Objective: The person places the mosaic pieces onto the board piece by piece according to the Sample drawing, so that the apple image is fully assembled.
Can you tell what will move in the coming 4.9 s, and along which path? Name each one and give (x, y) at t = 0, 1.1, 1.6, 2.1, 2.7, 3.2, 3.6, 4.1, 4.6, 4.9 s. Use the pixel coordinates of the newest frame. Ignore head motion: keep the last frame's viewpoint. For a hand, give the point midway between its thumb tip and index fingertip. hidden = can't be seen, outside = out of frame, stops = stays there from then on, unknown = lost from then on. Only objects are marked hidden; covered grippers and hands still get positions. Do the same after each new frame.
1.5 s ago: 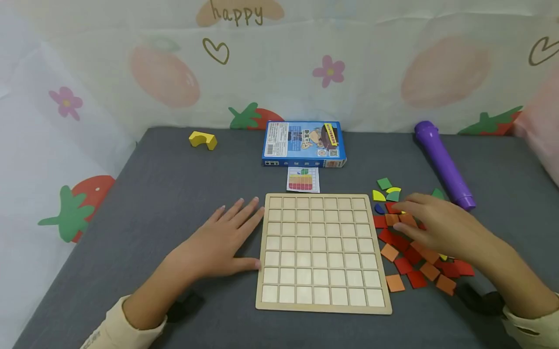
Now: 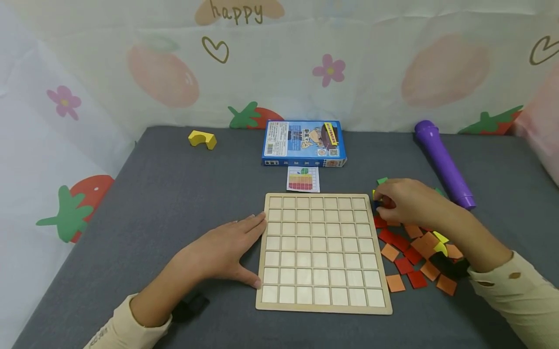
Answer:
blue semicircle mosaic piece: (377, 206) (312, 212) (301, 214) stops
green square mosaic piece: (382, 180) (382, 180) (382, 180) (382, 180) (383, 182) (383, 182) (379, 181) (367, 181) (348, 188) (335, 195)
right hand: (365, 207) (309, 212) (300, 214) (297, 219) (348, 184) (370, 182) (368, 179) (358, 179) (342, 186) (331, 192)

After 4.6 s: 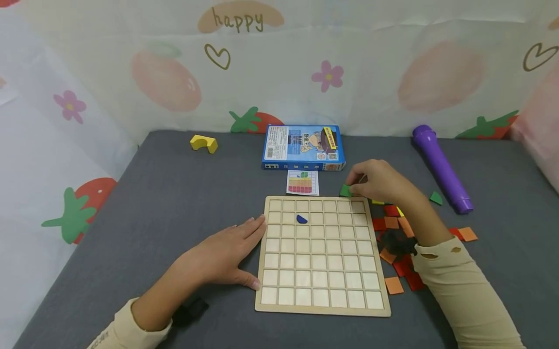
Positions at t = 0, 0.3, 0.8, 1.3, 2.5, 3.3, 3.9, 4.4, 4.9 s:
green square mosaic piece: (347, 191) (334, 197) (321, 209) (316, 218) stops
green quarter-circle mosaic piece: (391, 199) (391, 199) (391, 199) (391, 199) (389, 200) (388, 198) (370, 191) (345, 193) (321, 201)
right hand: (341, 189) (330, 195) (317, 205) (312, 212) (379, 197) (379, 193) (363, 186) (340, 188) (320, 195)

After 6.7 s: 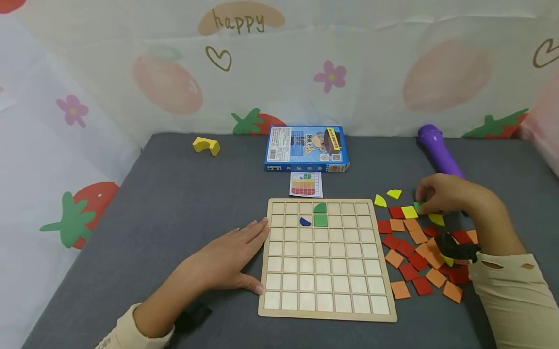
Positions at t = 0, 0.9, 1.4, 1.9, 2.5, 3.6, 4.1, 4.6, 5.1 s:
green square mosaic piece: (419, 207) (417, 200) (409, 198) (389, 198) (358, 199) (333, 208) stops
green quarter-circle mosaic piece: (443, 200) (443, 200) (443, 200) (443, 200) (443, 200) (443, 200) hidden hidden (431, 197)
right hand: (405, 205) (406, 194) (398, 192) (380, 192) (352, 194) (329, 201) (378, 193) unknown

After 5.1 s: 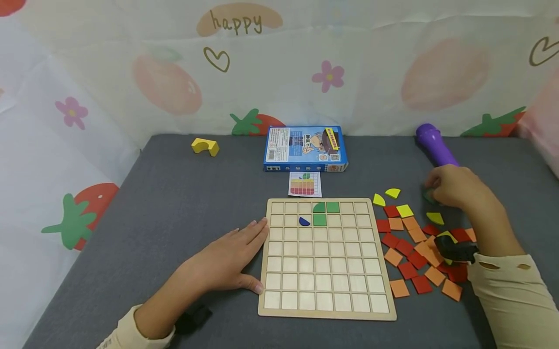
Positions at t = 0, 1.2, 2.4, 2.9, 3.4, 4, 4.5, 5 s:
green quarter-circle mosaic piece: (430, 196) (398, 193) (342, 210) (333, 219) stops
right hand: (415, 191) (388, 188) (339, 205) (330, 213) (350, 197) (365, 197) (366, 197) (356, 191)

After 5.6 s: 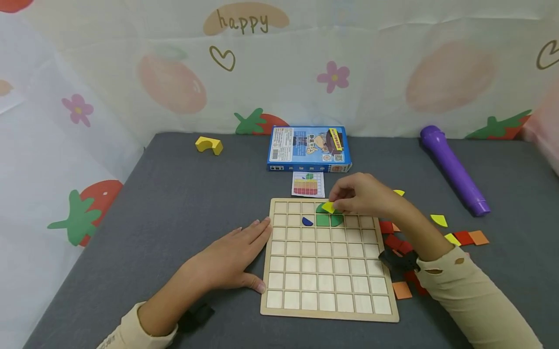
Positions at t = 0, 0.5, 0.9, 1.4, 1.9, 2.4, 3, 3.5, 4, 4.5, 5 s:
yellow quarter-circle mosaic piece: (328, 207) (297, 221) (279, 233) stops
yellow square mosaic piece: (409, 213) (409, 213) (409, 213) (409, 213) (408, 213) (408, 213) (409, 214) (404, 216) (386, 221) (372, 224) (352, 223)
right hand: (326, 203) (297, 215) (279, 225) (288, 213) (371, 205) (394, 211) (395, 211) (392, 210) (377, 214) (365, 215) (348, 214)

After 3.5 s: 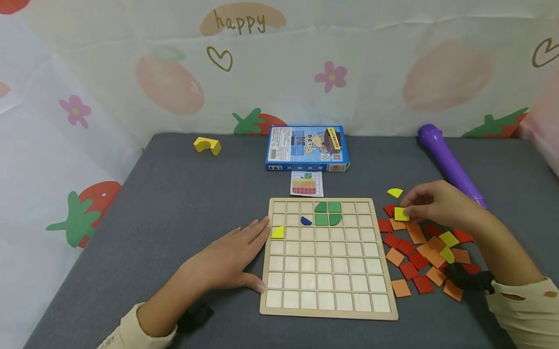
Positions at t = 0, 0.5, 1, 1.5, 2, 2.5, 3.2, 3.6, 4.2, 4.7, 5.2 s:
yellow square mosaic piece: (402, 214) (384, 220) (370, 223) (350, 222) (322, 228) (296, 229) stops
right hand: (390, 209) (375, 213) (363, 214) (346, 213) (320, 219) (296, 222) (300, 217) (357, 193) (383, 192) stops

